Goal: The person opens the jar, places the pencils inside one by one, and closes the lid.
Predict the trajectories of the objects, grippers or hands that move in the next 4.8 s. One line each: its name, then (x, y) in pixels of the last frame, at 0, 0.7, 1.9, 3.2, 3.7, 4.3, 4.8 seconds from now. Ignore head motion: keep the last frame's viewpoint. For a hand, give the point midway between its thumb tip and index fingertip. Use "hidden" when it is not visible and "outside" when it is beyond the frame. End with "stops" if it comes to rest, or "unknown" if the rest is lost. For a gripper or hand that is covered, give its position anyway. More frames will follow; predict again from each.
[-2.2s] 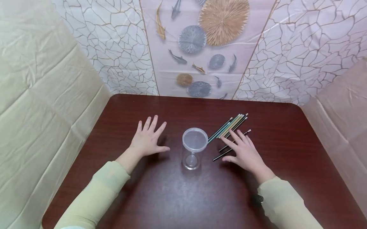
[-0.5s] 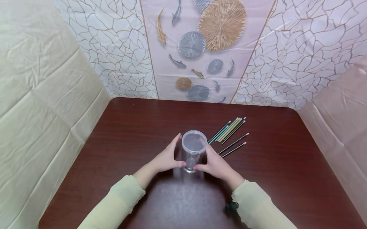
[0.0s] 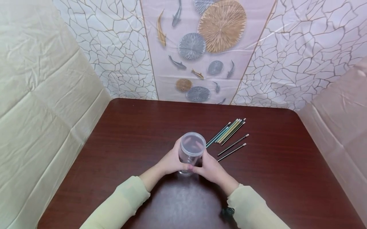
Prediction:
clear plastic jar: (189, 158) (181, 149) (180, 162) (183, 155) (179, 141) (181, 155) (181, 139)
round clear jar lid: (193, 144) (200, 146) (204, 153) (208, 143) (205, 139) (206, 142) (208, 136)
left hand: (193, 150) (193, 147) (200, 155) (201, 148) (198, 139) (199, 147) (201, 138)
right hand: (195, 156) (207, 132) (199, 146) (210, 143) (212, 128) (206, 140) (211, 129)

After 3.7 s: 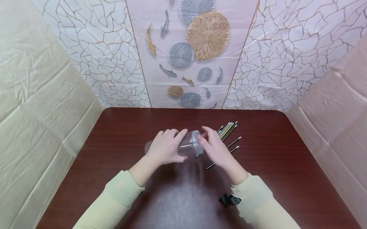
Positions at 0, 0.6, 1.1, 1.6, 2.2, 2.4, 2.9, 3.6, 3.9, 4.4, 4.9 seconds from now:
clear plastic jar: (171, 146) (174, 160) (174, 144) (180, 157) (184, 149) (182, 149) stops
round clear jar lid: (197, 142) (197, 145) (200, 139) (202, 142) (209, 138) (209, 139) (225, 142) (253, 152) (255, 156) (253, 162) (252, 161)
left hand: (190, 143) (191, 151) (192, 142) (197, 149) (190, 144) (186, 143) stops
right hand: (203, 132) (197, 144) (202, 133) (202, 138) (210, 135) (210, 137) (224, 138) (253, 149) (255, 153) (252, 158) (250, 155)

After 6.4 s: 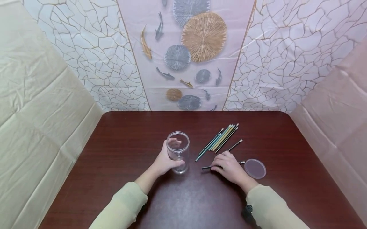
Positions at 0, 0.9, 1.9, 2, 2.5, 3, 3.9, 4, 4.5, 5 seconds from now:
black pencil: (223, 165) (218, 122) (193, 132) (192, 133) (187, 141) (182, 146) (180, 152) stops
right hand: (214, 167) (230, 111) (207, 123) (205, 126) (202, 129) (194, 135) (219, 145) (219, 149) (217, 161) (215, 165)

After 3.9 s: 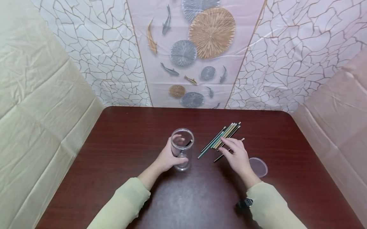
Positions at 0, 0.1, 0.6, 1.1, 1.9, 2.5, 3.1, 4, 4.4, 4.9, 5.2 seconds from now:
black pencil: (229, 150) (229, 150) (229, 150) (242, 155) (224, 125) (202, 133) (187, 148) (181, 150) stops
right hand: (223, 143) (223, 148) (220, 159) (218, 163) (256, 105) (228, 113) (196, 133) (216, 133) (210, 145) (204, 154) (204, 157)

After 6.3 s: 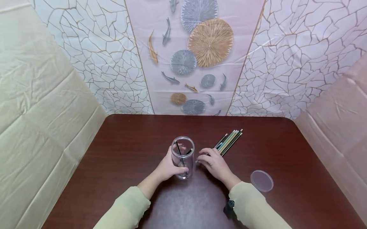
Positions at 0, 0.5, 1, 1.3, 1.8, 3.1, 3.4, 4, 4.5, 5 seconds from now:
teal pencil: (210, 153) (212, 139) (229, 122) (219, 124) (198, 135) (187, 154) (186, 156) stops
right hand: (202, 160) (220, 130) (256, 107) (247, 107) (219, 117) (192, 140) (192, 143) (208, 136) (222, 152) (227, 157)

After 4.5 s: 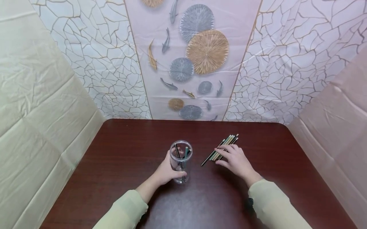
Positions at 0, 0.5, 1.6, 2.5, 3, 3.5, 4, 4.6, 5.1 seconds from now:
black pencil: (232, 144) (232, 144) (230, 156) (227, 133) (206, 134) (194, 144) (188, 151) (183, 157) (183, 157)
right hand: (218, 156) (223, 160) (218, 157) (251, 113) (233, 115) (212, 125) (203, 134) (199, 139) (207, 139)

